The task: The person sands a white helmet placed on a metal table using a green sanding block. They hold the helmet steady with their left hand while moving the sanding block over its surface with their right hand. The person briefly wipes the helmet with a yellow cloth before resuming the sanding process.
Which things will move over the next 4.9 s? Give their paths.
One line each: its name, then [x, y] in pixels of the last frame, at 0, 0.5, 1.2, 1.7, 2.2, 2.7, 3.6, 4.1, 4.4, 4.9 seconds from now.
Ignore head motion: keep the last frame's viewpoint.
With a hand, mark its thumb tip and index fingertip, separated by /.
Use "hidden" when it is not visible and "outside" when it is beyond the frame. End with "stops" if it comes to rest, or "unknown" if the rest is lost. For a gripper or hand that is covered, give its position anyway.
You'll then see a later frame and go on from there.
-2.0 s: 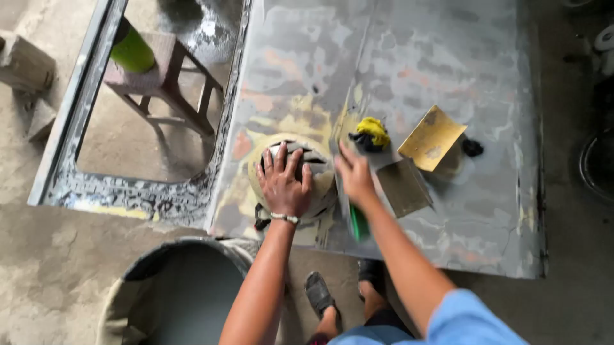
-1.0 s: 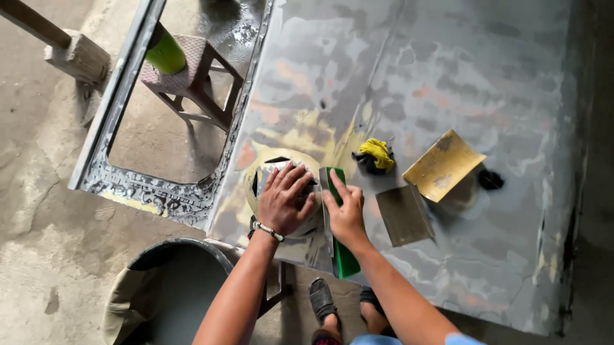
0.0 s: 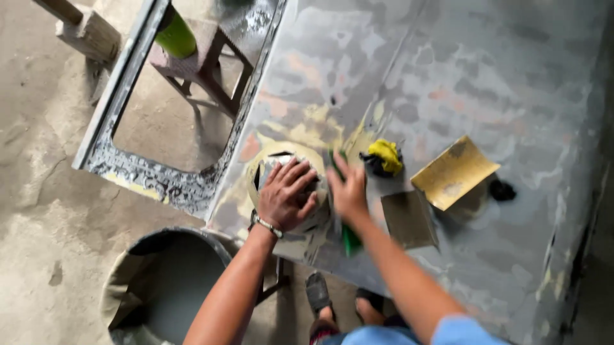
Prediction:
white vented helmet: [291, 191] [291, 194] [280, 187] [272, 202] [266, 207] [293, 195] [321, 216] [305, 216] [304, 210] [302, 221]
green sanding block: [344, 203] [343, 205] [336, 210] [336, 204] [331, 237] [329, 241] [372, 224] [334, 234] [333, 224] [363, 186]
left hand: [314, 195]/[314, 171] [312, 199]/[312, 174] [304, 182]/[306, 165] [292, 192]/[292, 169] [281, 214]/[290, 189] [258, 155]/[261, 172] [316, 232]/[301, 213] [304, 227]/[306, 228] [308, 231]/[306, 230] [306, 245]/[284, 208]
right hand: [329, 172]/[336, 152] [330, 169]/[337, 146] [323, 175]/[332, 152] [324, 182]/[336, 161] [317, 202]/[330, 179] [325, 215]/[335, 191] [352, 198]/[355, 169] [306, 199]/[304, 170] [304, 198]/[304, 168] [338, 155]/[355, 132]

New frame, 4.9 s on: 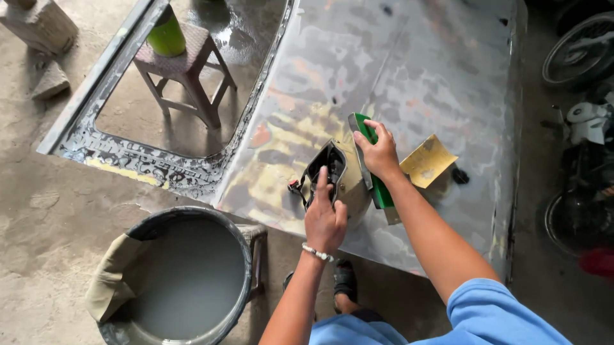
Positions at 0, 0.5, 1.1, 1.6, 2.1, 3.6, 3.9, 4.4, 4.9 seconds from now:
white vented helmet: [337, 180] [335, 175] [347, 189] [336, 184] [342, 184] [334, 180] [340, 181] [299, 198] [300, 179]
green sanding block: [371, 163] [366, 180] [390, 170] [374, 191] [372, 169] [370, 163] [374, 173] [358, 218] [345, 216]
left hand: [340, 200]/[319, 170] [344, 178]/[339, 165] [384, 201]/[372, 181] [351, 187]/[345, 171] [347, 185]/[346, 169] [347, 188]/[345, 172] [337, 186]/[336, 171] [314, 151]/[307, 145] [324, 172]/[294, 147]
right hand: [355, 135]/[366, 121] [349, 165]/[354, 140] [379, 149]/[387, 131] [357, 171]/[361, 147] [351, 150]/[354, 127] [350, 141]/[357, 121] [356, 149]/[363, 127] [341, 196]/[347, 175] [339, 195]/[337, 181]

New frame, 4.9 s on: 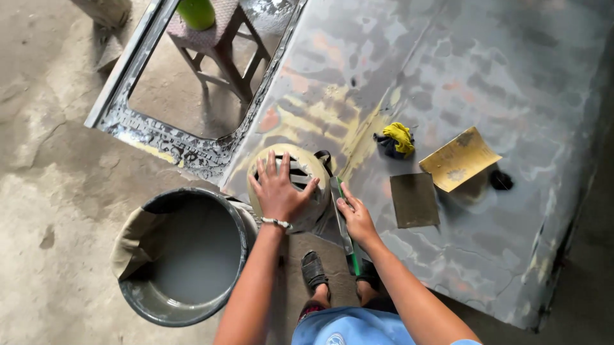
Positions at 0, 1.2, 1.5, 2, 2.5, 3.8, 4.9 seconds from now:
white vented helmet: [289, 188] [287, 189] [288, 190] [296, 189] [302, 197] [288, 187] [294, 183]
green sanding block: [345, 226] [337, 200] [340, 206] [354, 216] [347, 180] [340, 210] [346, 217]
left hand: [316, 181]/[284, 153] [318, 178]/[284, 157] [319, 175]/[287, 156] [309, 181]/[279, 172] [324, 189]/[299, 171] [315, 180]/[288, 147] [314, 177]/[289, 144]
right hand: [339, 203]/[342, 185] [327, 177]/[332, 158] [329, 186]/[333, 164] [335, 195]/[338, 167] [328, 159]/[332, 141] [331, 181]/[331, 165] [330, 191]/[330, 171]

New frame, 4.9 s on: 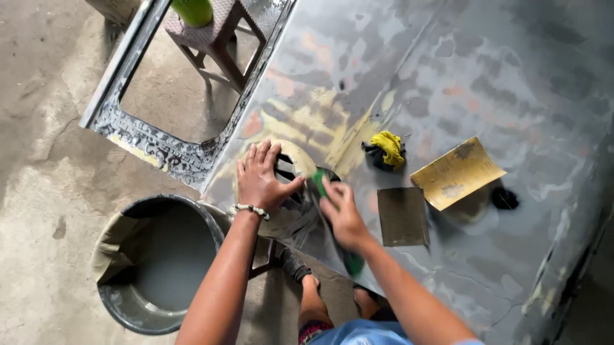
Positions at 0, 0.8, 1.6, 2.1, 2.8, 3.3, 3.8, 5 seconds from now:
green sanding block: [338, 222] [329, 182] [335, 215] [330, 184] [325, 204] [328, 178] [318, 208] [328, 182]
left hand: [302, 180]/[278, 145] [291, 170]/[277, 145] [293, 169]/[278, 145] [293, 168]/[277, 144] [288, 167]/[279, 146] [287, 167]/[281, 144] [286, 171]/[275, 145] [291, 170]/[295, 161]
right hand: [322, 195]/[323, 173] [315, 161]/[319, 143] [322, 193]/[324, 173] [317, 163]/[322, 144] [310, 184]/[311, 162] [313, 157]/[313, 138] [298, 193]/[294, 169] [317, 168]/[322, 148]

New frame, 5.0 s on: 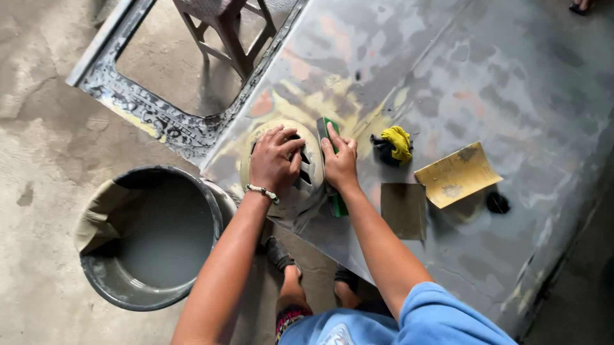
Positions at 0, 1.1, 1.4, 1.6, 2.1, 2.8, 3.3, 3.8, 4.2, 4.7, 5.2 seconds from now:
green sanding block: [333, 167] [319, 210] [315, 212] [333, 180] [316, 217] [322, 205] [324, 206] [336, 181] [336, 186] [336, 183] [330, 197]
left hand: [299, 151]/[303, 142] [298, 145]/[300, 137] [306, 152]/[298, 136] [308, 153]/[300, 137] [308, 149]/[297, 134] [308, 146]/[297, 136] stops
right hand: [324, 152]/[330, 132] [323, 178]/[336, 159] [321, 182]/[335, 165] [331, 161]/[345, 145] [321, 182]/[336, 165] [320, 180]/[334, 165] [325, 179]/[340, 165] [337, 157]/[352, 143] [331, 161]/[346, 146] [336, 155]/[352, 139] [335, 166]/[350, 152]

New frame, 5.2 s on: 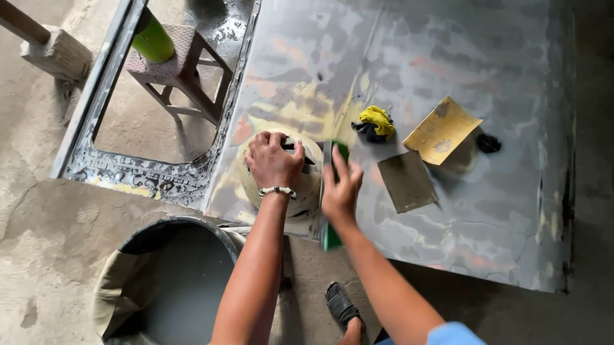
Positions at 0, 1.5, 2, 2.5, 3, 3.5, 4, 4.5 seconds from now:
green sanding block: [333, 195] [332, 199] [332, 181] [329, 212] [335, 173] [414, 169] [376, 176] [298, 161]
yellow and black cloth: [374, 125] [374, 125] [374, 125] [374, 125] [374, 125] [374, 125] [367, 128] [341, 119]
left hand: [299, 144]/[285, 139] [294, 145]/[281, 141] [293, 144]/[279, 139] [294, 142]/[280, 138] [295, 144]/[282, 141] [396, 142]/[380, 102] [372, 123]/[365, 114] [355, 121]/[339, 116]
right hand: [329, 164]/[338, 147] [328, 178]/[336, 161] [328, 160]/[336, 144] [323, 180]/[332, 162] [327, 153]/[333, 136] [424, 143]/[424, 128] [376, 144]/[361, 143] [328, 124]/[314, 121]

